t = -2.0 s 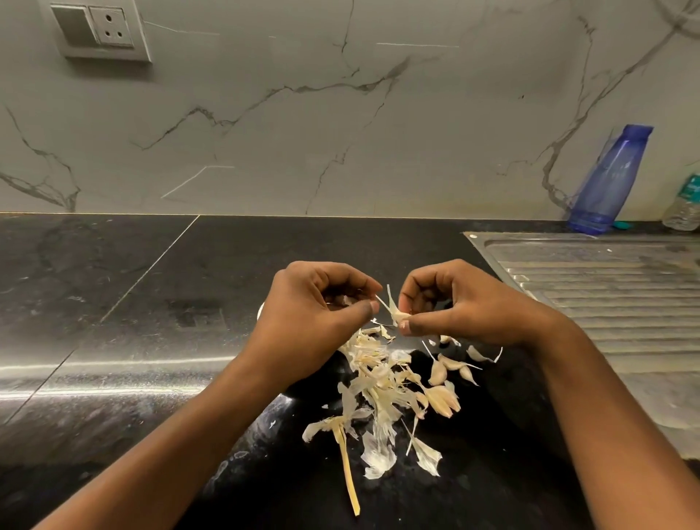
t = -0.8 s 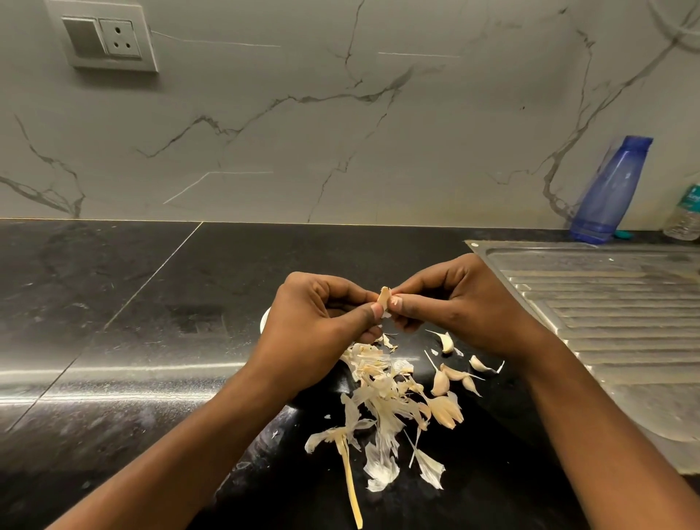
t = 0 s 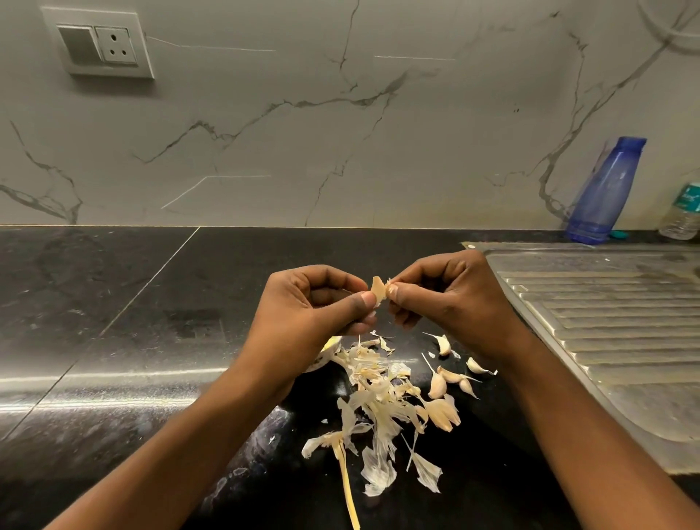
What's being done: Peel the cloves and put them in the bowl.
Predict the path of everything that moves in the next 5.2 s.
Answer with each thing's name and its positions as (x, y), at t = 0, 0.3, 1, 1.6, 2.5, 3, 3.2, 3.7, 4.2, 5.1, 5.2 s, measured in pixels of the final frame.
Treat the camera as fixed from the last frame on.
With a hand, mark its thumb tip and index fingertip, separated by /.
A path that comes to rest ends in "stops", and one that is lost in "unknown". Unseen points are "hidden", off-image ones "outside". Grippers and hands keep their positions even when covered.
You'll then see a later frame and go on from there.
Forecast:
left hand: (365, 304)/(364, 293) (373, 303)/(376, 290) (366, 303)/(373, 289) (373, 311)/(379, 294) (371, 311)/(378, 295) (368, 309)/(375, 296) (366, 305)/(375, 296) (368, 309)/(370, 291) (369, 317)/(374, 300) stops
right hand: (393, 289)/(388, 291) (387, 291)/(385, 290) (398, 299)/(396, 295) (396, 296)/(386, 298) (393, 296)/(387, 299) (391, 291)/(389, 296) (393, 294)/(392, 298) (396, 312)/(391, 303) (395, 300)/(387, 299) (386, 294)/(383, 294) (384, 294)/(384, 295)

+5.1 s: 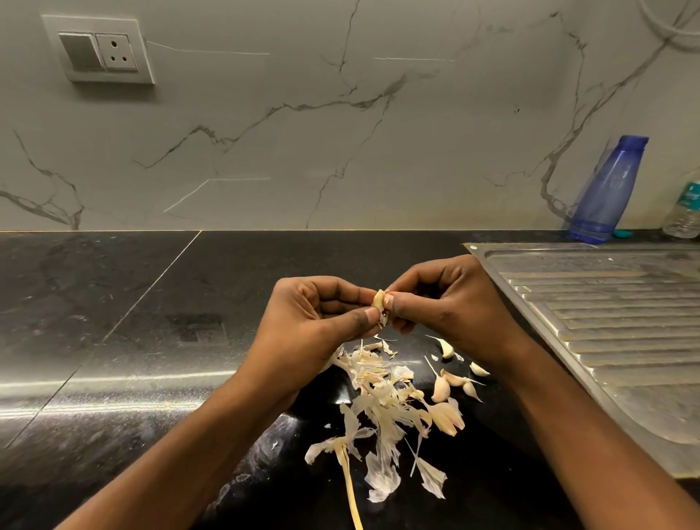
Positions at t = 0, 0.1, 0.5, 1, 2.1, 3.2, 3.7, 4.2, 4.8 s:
left hand: (369, 319)/(372, 303) (369, 319)/(374, 301) (367, 308)/(374, 297) (371, 307)/(382, 299) (363, 298)/(370, 286) (358, 297)/(370, 284) (366, 300)/(369, 283) (365, 298)/(367, 282) (368, 305)/(370, 292)

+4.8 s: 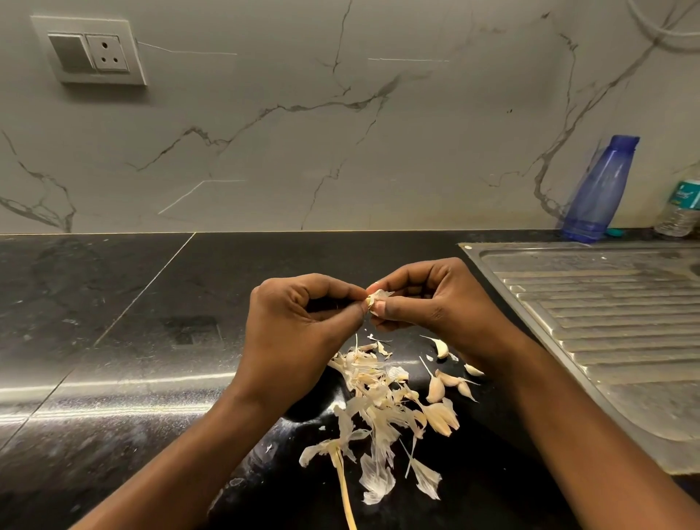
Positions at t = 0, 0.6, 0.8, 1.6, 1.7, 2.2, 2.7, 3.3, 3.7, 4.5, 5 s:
slender garlic clove: (372, 303) (376, 307) (376, 310) (377, 315) (375, 314) (377, 305) (375, 304) (376, 304) (375, 310) (341, 299) (351, 305)
left hand: (362, 306)/(364, 293) (365, 314)/(365, 303) (370, 319)/(369, 304) (372, 324)/(373, 313) (369, 325)/(371, 312) (359, 314)/(364, 296) (377, 318)/(373, 302) (362, 309)/(370, 307) (365, 315)/(371, 307) (331, 295)/(344, 284) (337, 309)/(351, 291)
right hand: (382, 306)/(375, 296) (386, 313)/(380, 311) (386, 316)/(380, 310) (387, 317)/(378, 316) (388, 313)/(378, 314) (394, 299)/(389, 307) (391, 304)/(384, 309) (389, 305)/(382, 311) (387, 306)/(377, 312) (392, 316)/(398, 325) (402, 309)/(386, 317)

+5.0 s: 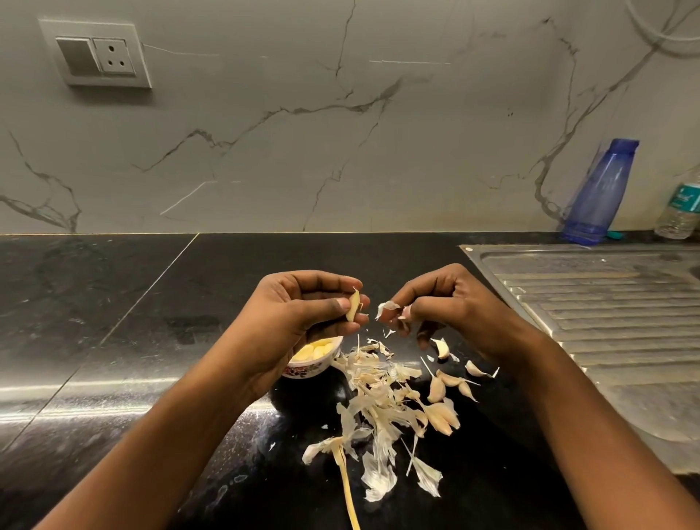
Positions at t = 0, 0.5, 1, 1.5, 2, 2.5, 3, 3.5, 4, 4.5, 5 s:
slender garlic clove: (353, 305) (366, 307) (366, 306) (368, 309) (371, 311) (338, 282) (311, 318) (302, 337) (302, 337) hidden hidden
left hand: (339, 309)/(354, 292) (353, 322)/(363, 301) (360, 314)/(358, 288) (363, 315)/(362, 292) (362, 320)/(369, 296) (332, 290)/(340, 275) (311, 316)/(311, 311) (309, 316)/(306, 315) (357, 267)/(357, 276) (367, 293)/(364, 300) (385, 320)/(383, 324)
right hand: (403, 309)/(388, 317) (380, 314)/(375, 313) (393, 304)/(387, 304) (388, 309)/(383, 308) (384, 316)/(381, 312) (394, 311)/(393, 313) (389, 349)/(391, 344) (384, 320)/(384, 343) (397, 320)/(380, 320) (430, 331)/(436, 330) (425, 339)/(434, 337)

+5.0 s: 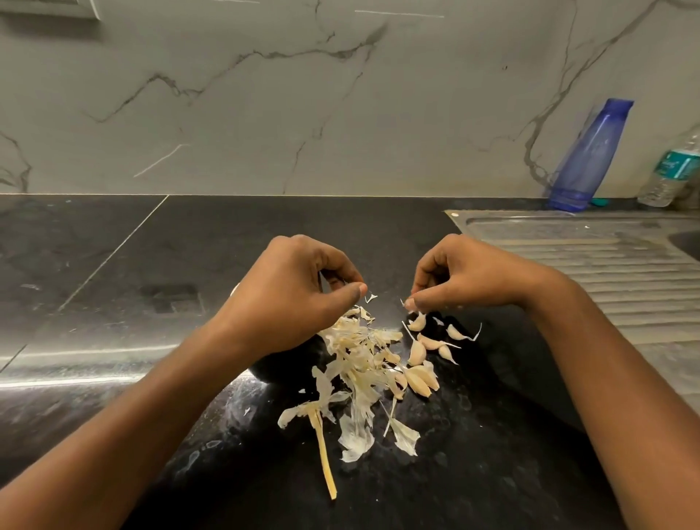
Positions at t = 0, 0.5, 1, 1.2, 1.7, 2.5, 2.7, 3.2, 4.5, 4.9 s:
curved garlic clove with stem: (418, 322) (431, 330) (409, 308) (379, 283) (360, 267) (352, 268) (352, 268) (354, 259) (359, 248) (362, 251)
left hand: (365, 283)/(363, 287) (365, 288)/(363, 293) (365, 289)/(364, 293) (367, 289)/(367, 293) (352, 267)/(354, 261) (343, 269)/(346, 257) (342, 270)/(344, 259) (345, 266)/(351, 256) (347, 253)/(348, 239) (352, 259)/(350, 248)
right hand: (407, 304)/(416, 302) (406, 315)/(424, 311) (397, 297)/(399, 298) (387, 270)/(384, 271) (373, 274)/(367, 262) (360, 274)/(351, 270) (357, 268)/(351, 274) (356, 259)/(354, 264) (368, 256)/(358, 252) (368, 254)/(361, 257)

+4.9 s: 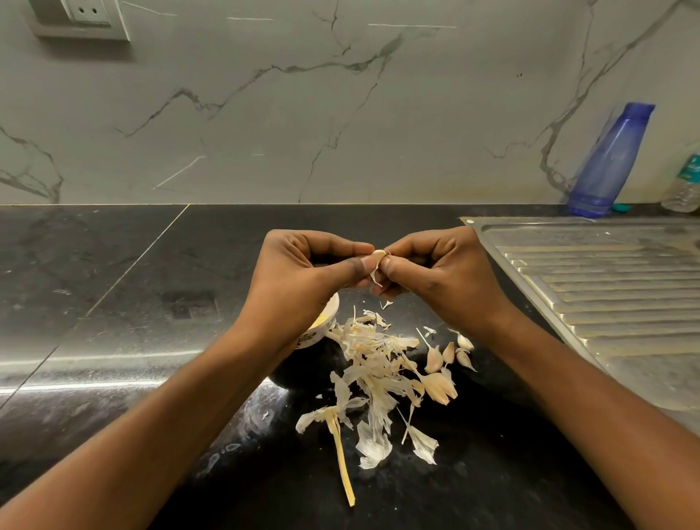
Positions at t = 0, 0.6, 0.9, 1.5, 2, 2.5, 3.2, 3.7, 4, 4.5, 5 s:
left hand: (368, 265)/(367, 254) (370, 264)/(369, 253) (367, 266)/(369, 254) (368, 267)/(369, 255) (371, 266)/(372, 253) (371, 269)/(371, 256) (364, 262)/(372, 253) (365, 276)/(363, 255) stops

